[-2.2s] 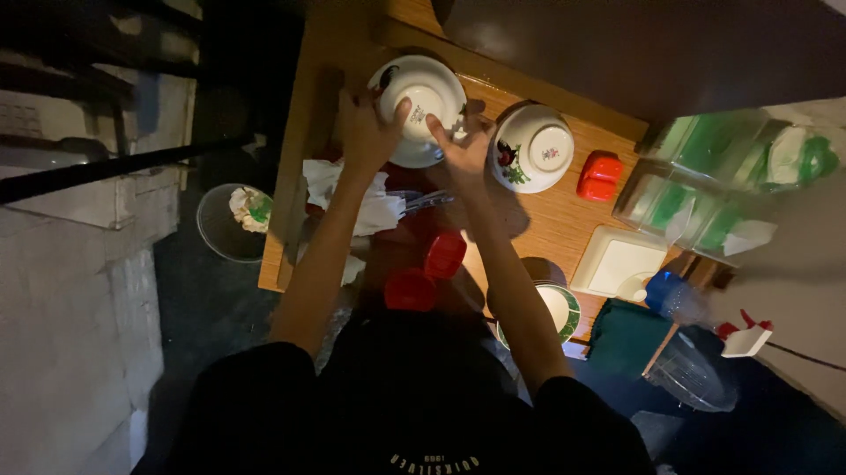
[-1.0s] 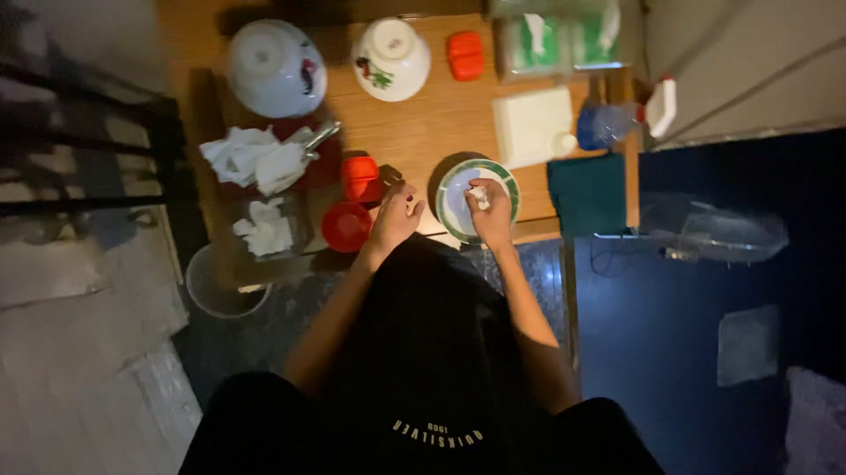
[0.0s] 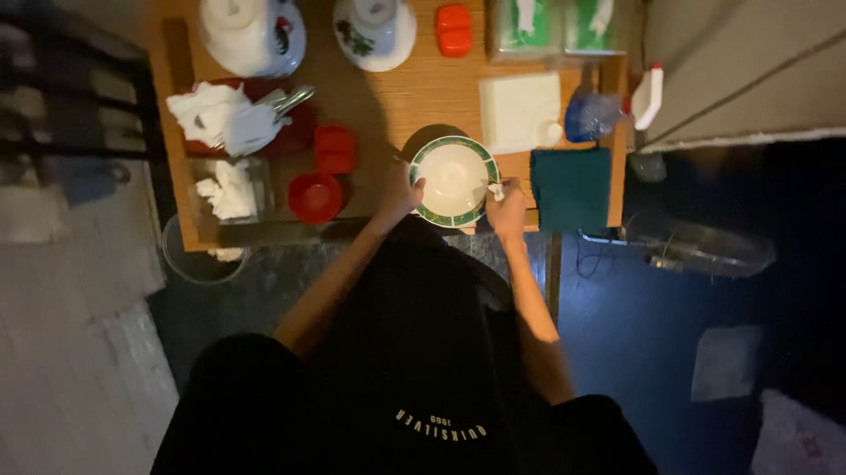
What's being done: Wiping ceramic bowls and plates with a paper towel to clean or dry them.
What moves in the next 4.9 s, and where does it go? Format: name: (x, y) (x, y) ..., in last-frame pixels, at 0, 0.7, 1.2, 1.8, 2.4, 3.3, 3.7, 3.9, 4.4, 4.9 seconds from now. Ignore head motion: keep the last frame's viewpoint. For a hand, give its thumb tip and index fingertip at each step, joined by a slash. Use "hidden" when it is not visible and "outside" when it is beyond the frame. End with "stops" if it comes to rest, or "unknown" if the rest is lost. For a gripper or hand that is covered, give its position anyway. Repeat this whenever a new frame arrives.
green-rimmed white bowl: (453, 181) (350, 193) (323, 230) (353, 195) (378, 190) (355, 195) (354, 186) (357, 183) (359, 189) (374, 183)
crumpled white paper towel: (497, 191) (400, 175) (373, 195) (349, 200) (349, 185) (360, 190) (344, 208) (324, 181) (341, 198) (342, 193)
left hand: (423, 182)/(410, 175) (297, 228)/(292, 216) (257, 284)/(263, 252) (274, 211)/(283, 190) (304, 193)/(313, 173) (282, 199)/(290, 182) (275, 189)/(286, 171) (277, 188)/(287, 167) (286, 190)/(294, 171) (308, 177)/(313, 159)
right hand: (485, 190)/(498, 184) (383, 177)/(383, 171) (349, 208)/(357, 188) (359, 219)/(339, 195) (350, 215)/(341, 193) (367, 202)/(363, 196) (340, 234)/(333, 213) (342, 206)/(332, 179) (347, 234)/(339, 179) (357, 231)/(345, 175)

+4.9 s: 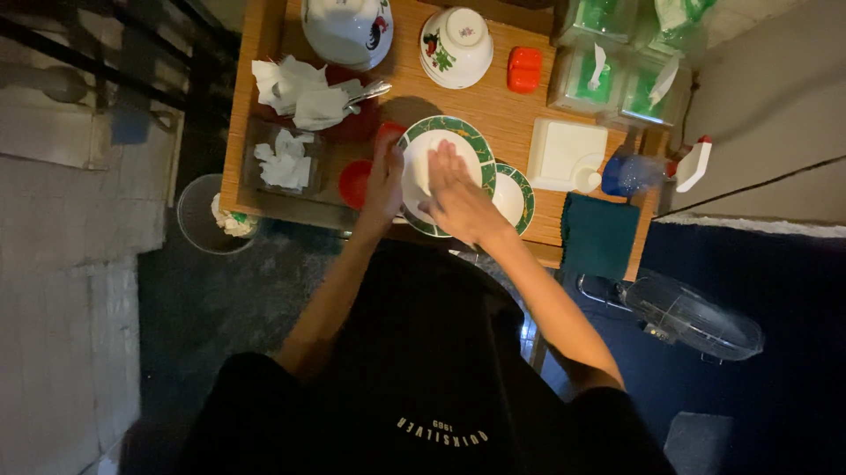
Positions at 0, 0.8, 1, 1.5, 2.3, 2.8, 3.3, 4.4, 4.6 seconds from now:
crumpled white paper towel: (424, 169) (421, 196) (427, 170) (428, 175) (407, 176) (406, 173) (405, 159) (415, 169) (441, 182)
left hand: (400, 145)/(403, 133) (386, 142)/(394, 135) (391, 145)/(396, 135) (397, 142)/(395, 131) (389, 140)/(398, 132) (393, 141)/(396, 130) (385, 140)/(395, 130) stops
right hand: (428, 208)/(432, 154) (414, 242)/(412, 198) (425, 210)/(430, 165) (415, 208)/(431, 168) (401, 229)/(400, 185) (402, 229)/(398, 191) (400, 220)/(391, 176) (404, 224)/(400, 175) (430, 224)/(429, 186)

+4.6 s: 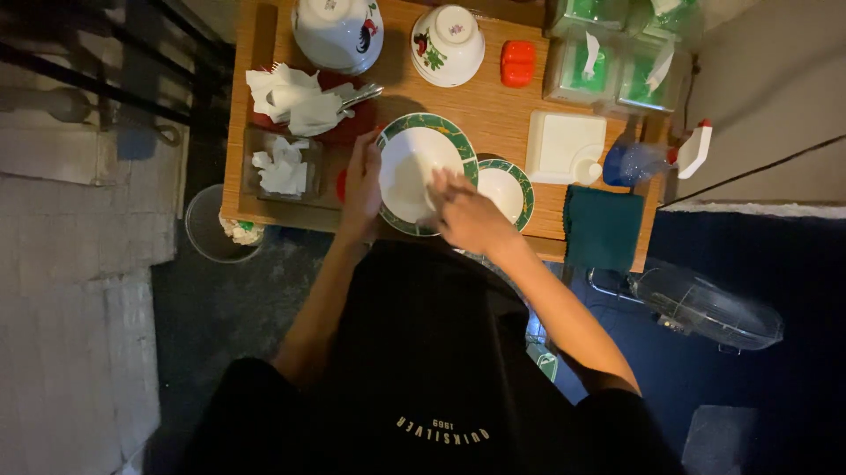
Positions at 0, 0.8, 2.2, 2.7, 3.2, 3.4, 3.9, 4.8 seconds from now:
green-rimmed white bowl: (424, 173) (444, 178) (423, 193) (418, 150) (415, 149) (418, 137) (410, 139) (415, 129)
crumpled white paper towel: (435, 182) (416, 151) (474, 214) (477, 153) (435, 103) (400, 117) (443, 86) (426, 116)
left hand: (374, 143)/(385, 135) (396, 150)/(397, 140) (366, 150)/(388, 161) (375, 163)/(368, 157) (377, 149)/(383, 147) (381, 139)/(385, 131) (354, 130)/(359, 124) (377, 125)/(380, 118)
right hand: (426, 225)/(424, 187) (415, 215)/(417, 163) (452, 219)/(459, 218) (458, 159)/(467, 147) (437, 122)/(434, 101) (396, 180)/(392, 128) (449, 128)/(444, 93) (398, 170)/(403, 123)

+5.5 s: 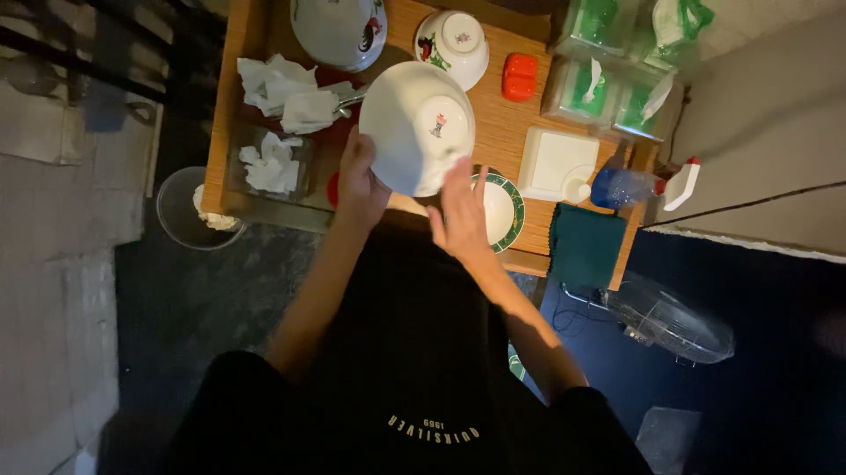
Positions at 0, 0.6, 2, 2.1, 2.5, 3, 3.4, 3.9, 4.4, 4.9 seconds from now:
green-rimmed white bowl: (416, 129) (384, 140) (341, 21) (337, 20) (347, 26) stops
green-rimmed white bowl: (490, 212) (490, 212) (490, 212) (490, 212) (490, 212) (490, 212) (479, 218) (478, 223) (507, 215) (472, 211)
crumpled white paper towel: (447, 169) (430, 121) (387, 2) (388, 4) (393, 36) (483, 208) (522, 244) (518, 244) (564, 240) (537, 232)
left hand: (359, 137)/(371, 132) (342, 127)/(338, 117) (319, 3)/outside (316, 0)/(297, 5) (322, 57)/(310, 41) (433, 194)/(431, 190) (457, 216)/(446, 206) (453, 222)/(440, 219) (463, 202)/(464, 202) (433, 178)/(447, 177)
right hand: (428, 203)/(442, 165) (400, 145)/(428, 99) outside outside/(399, 0) (388, 38)/(395, 22) (479, 201)/(478, 195) (512, 237)/(529, 237) (507, 244)/(521, 244) (557, 232)/(567, 229) (518, 224)/(525, 224)

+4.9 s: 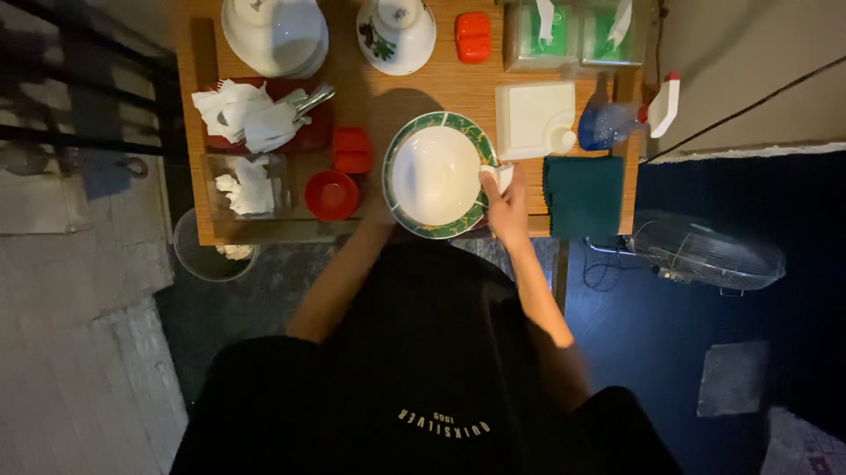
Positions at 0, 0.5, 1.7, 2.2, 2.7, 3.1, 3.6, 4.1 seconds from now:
green-rimmed white bowl: (440, 174) (414, 190) (435, 177) (427, 173) (436, 180) (436, 178) (432, 173) (424, 155)
crumpled white paper towel: (498, 175) (479, 185) (489, 179) (492, 165) (455, 141) (454, 142) (450, 133) (422, 119)
left hand: (391, 151)/(407, 147) (414, 143)/(438, 141) (392, 162)/(395, 169) (382, 157)/(395, 166) (409, 168)/(411, 193) (411, 166)/(412, 190) (410, 158)/(411, 182) (388, 146)/(396, 170)
right hand: (476, 172)/(486, 171) (464, 187)/(477, 179) (489, 174)/(479, 162) (486, 160)/(483, 145) (454, 148)/(448, 115) (449, 162)/(442, 128) (450, 153)/(447, 114) (390, 186)/(404, 125)

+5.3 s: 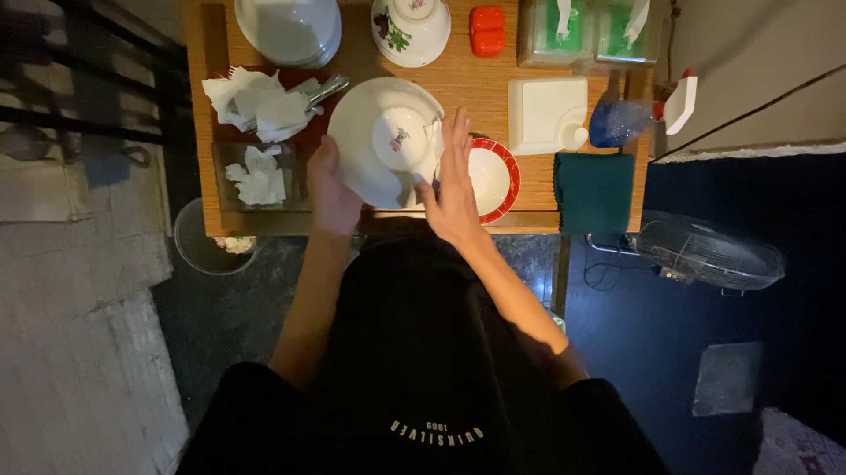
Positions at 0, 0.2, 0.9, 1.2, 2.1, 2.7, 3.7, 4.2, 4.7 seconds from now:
green-rimmed white bowl: (387, 142) (388, 139) (401, 167) (403, 166) (395, 162) (425, 155) (438, 173) (445, 180) (443, 177)
crumpled white paper towel: (435, 139) (414, 180) (430, 148) (409, 172) (399, 127) hidden (430, 159) (424, 163) (409, 160)
left hand: (320, 132)/(345, 130) (319, 133)/(345, 131) (363, 159)/(374, 159) (356, 154)/(376, 153) (381, 171)/(395, 169) (449, 208)/(426, 174) (382, 150)/(390, 139) (395, 152)/(404, 139) (390, 155)/(400, 141)
right hand: (411, 178)/(445, 119) (396, 214)/(431, 148) (417, 170)/(438, 116) (397, 219)/(419, 140) (385, 174)/(405, 107) (476, 146)/(471, 145) (423, 173)/(445, 126) (421, 182)/(416, 169) (413, 179)/(413, 173)

